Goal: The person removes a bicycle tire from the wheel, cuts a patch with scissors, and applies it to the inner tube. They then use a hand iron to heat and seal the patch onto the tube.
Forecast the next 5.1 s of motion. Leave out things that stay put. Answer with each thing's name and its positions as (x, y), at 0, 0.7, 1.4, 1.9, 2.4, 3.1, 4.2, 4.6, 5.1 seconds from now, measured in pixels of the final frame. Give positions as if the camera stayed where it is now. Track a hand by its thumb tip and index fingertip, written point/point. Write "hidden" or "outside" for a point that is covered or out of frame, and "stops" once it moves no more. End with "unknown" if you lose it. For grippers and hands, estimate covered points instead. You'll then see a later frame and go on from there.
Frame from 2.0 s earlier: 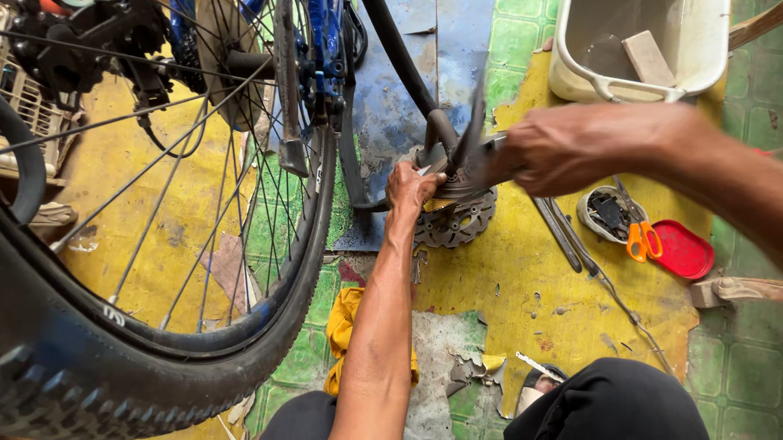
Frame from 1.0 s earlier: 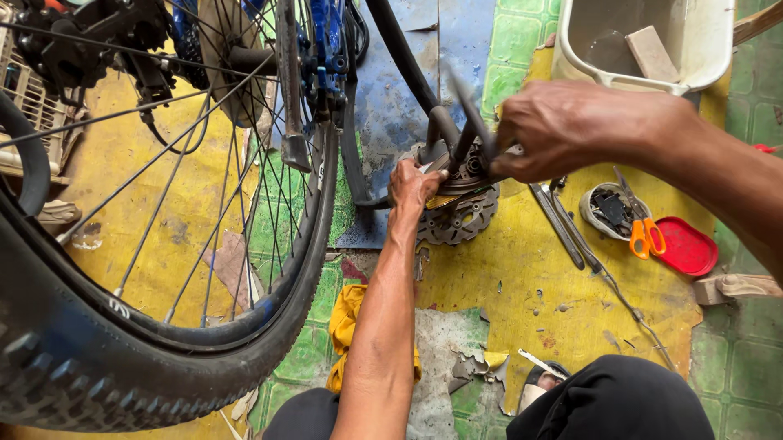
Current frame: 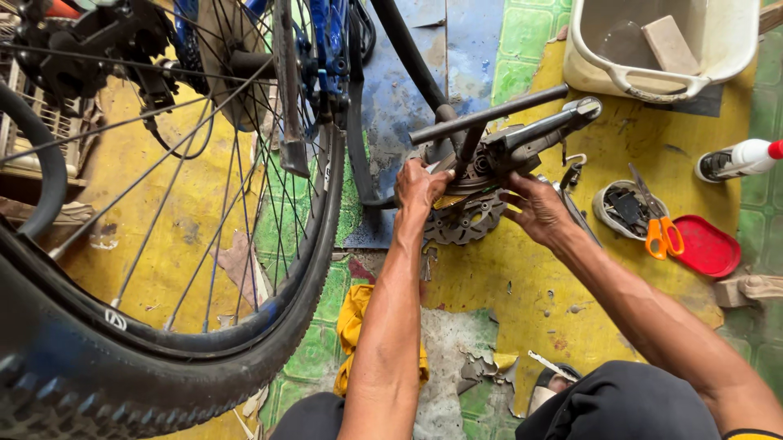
right hand: (508, 169)/(501, 173) (505, 162)/(504, 158) (503, 161)/(505, 156) (506, 164)/(507, 156) (544, 121)/(559, 94) (494, 126)/(455, 101) (462, 126)/(487, 109) (497, 131)/(472, 127) (473, 139)/(501, 122)

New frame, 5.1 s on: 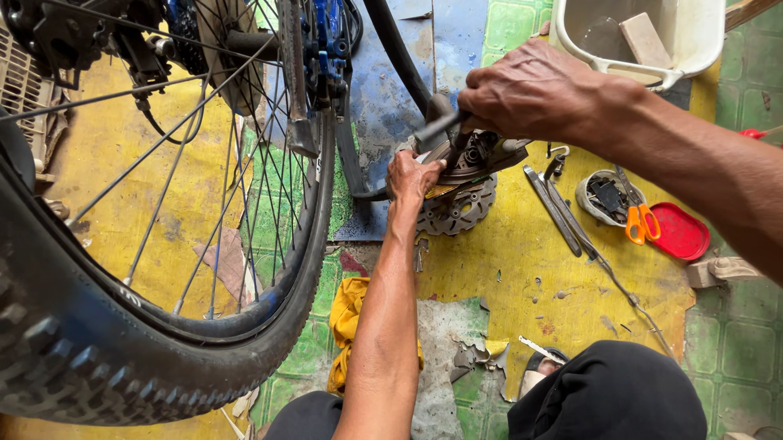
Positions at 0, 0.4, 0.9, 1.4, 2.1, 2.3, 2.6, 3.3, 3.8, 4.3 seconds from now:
metal patch press with T-handle screw: (462, 144) (466, 137) (461, 143) (465, 138) (467, 137) (465, 141) (464, 146) (460, 145) (465, 131) (486, 104)
left hand: (444, 160)/(423, 161) (449, 160)/(424, 157) (447, 157)/(426, 159) (446, 161)/(420, 154) (446, 160)/(425, 156) (444, 159)/(423, 154) (443, 162)/(424, 159) (409, 140)/(399, 135) (461, 36)/(445, 26) (444, 53)/(432, 44)
right hand: (469, 125)/(497, 109) (479, 97)/(473, 74) (469, 112)/(513, 119) (493, 112)/(483, 104) (489, 116)/(478, 108) (493, 122)/(483, 109) (465, 117)/(514, 117) (445, 92)/(484, 111) (461, 116)/(469, 123) (455, 139)/(462, 133)

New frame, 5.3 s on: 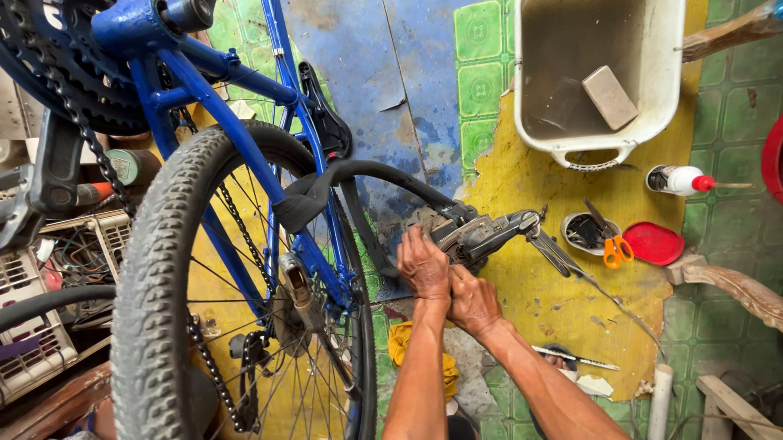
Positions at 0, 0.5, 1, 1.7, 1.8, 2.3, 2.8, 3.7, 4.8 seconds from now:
metal patch press with T-handle screw: (465, 242) (468, 239) (470, 227) (463, 224) (461, 226) (448, 229) (442, 244) (439, 244) (448, 250)
left hand: (422, 237)/(420, 226) (440, 239)/(440, 218) (440, 244)/(440, 224) (444, 249)/(444, 225) (443, 249)/(444, 226) (476, 251)/(478, 231) (414, 325)/(436, 312) (428, 246)/(444, 275) (413, 320)/(433, 316)
right hand: (434, 294)/(444, 278) (435, 286)/(444, 275) (431, 285)/(443, 250) (424, 293)/(438, 254) (425, 293)/(442, 252) (424, 305)/(448, 267) (464, 303)/(462, 274) (447, 301)/(458, 313) (465, 323)/(475, 293)

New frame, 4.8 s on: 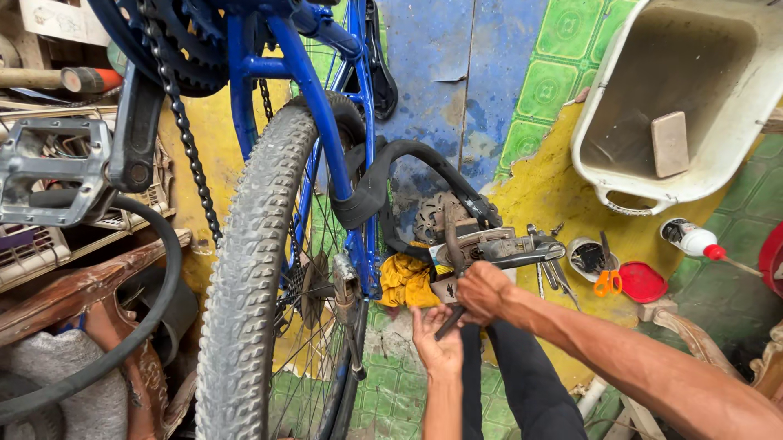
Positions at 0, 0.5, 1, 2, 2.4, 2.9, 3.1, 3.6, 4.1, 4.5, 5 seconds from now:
metal patch press with T-handle screw: (467, 251) (466, 248) (465, 247) (467, 256) (467, 253) (474, 246) (475, 248) (494, 255) (513, 265) (517, 271) (511, 278)
left hand: (417, 306)/(437, 308) (413, 303)/(431, 320) (445, 249)/(453, 279) (445, 296)/(459, 310) (464, 300)/(474, 324) (463, 300)/(472, 323) (465, 300)/(471, 318) (455, 277)/(449, 283) (460, 259)/(450, 271) (459, 258)/(449, 266) (457, 253)/(438, 256)
right hand: (465, 322)/(482, 298) (465, 321)/(486, 307) (459, 295)/(467, 307) (477, 312)/(481, 274) (475, 313)/(482, 291) (475, 314)/(480, 291) (472, 316)/(478, 294) (474, 316)/(482, 294) (495, 327)/(511, 296) (562, 399)/(573, 385) outside

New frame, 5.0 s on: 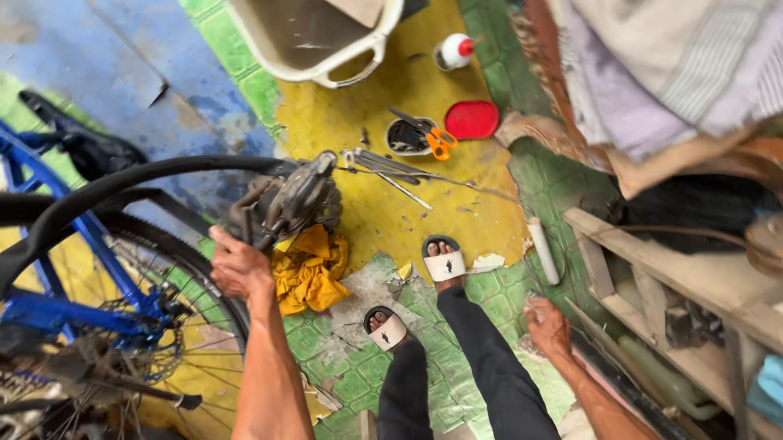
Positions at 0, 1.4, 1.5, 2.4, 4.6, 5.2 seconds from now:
white power cord with plug: (483, 191) (503, 196) (507, 195) outside (540, 175) (540, 175)
left hand: (213, 229)/(233, 241) (194, 230)/(219, 255) (196, 229)/(217, 252) (431, 355)/(393, 334) (389, 431)/(380, 420) (386, 386)/(378, 384)
right hand: (524, 304)/(531, 294) (500, 271)/(504, 270) (513, 282)/(517, 276) outside outside outside

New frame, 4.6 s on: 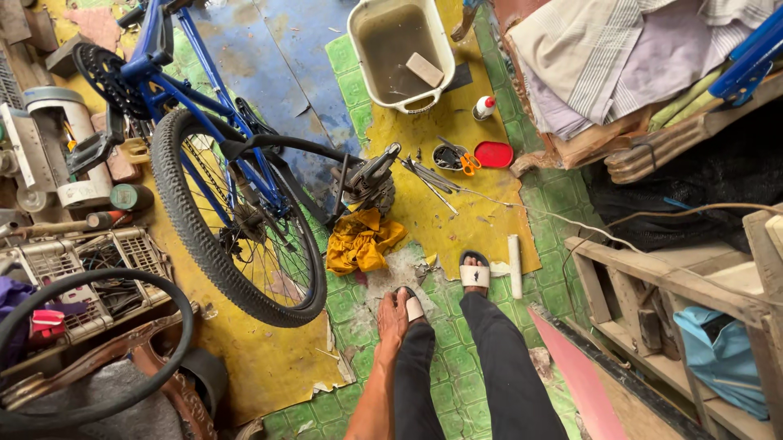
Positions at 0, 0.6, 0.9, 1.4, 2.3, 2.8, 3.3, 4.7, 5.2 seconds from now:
yellow cloth: (362, 241) (362, 241) (362, 241) (362, 241) (361, 258) (361, 271) stops
steel tire lever: (433, 180) (433, 180) (433, 180) (433, 180) (433, 180) (433, 180) (419, 181) (453, 209) (448, 213)
steel tire lever: (440, 177) (440, 177) (440, 177) (440, 177) (440, 177) (440, 177) (425, 179) (464, 216) (462, 212)
left hand: (405, 285)/(400, 292) (407, 275)/(402, 284) (410, 271)/(392, 268) (394, 261)/(371, 243) (353, 260)/(352, 255) (356, 263)/(352, 262) (361, 250)/(354, 249) (360, 234)/(357, 226) (364, 231)/(357, 210)
right hand: (736, 264)/(741, 261) (608, 223)/(606, 216) (514, 255)/(514, 250) (489, 231)/(492, 216) (472, 189)/(473, 190) (429, 196)/(441, 176) (427, 193)/(440, 187) (452, 214)/(455, 205) (422, 180)/(428, 173)

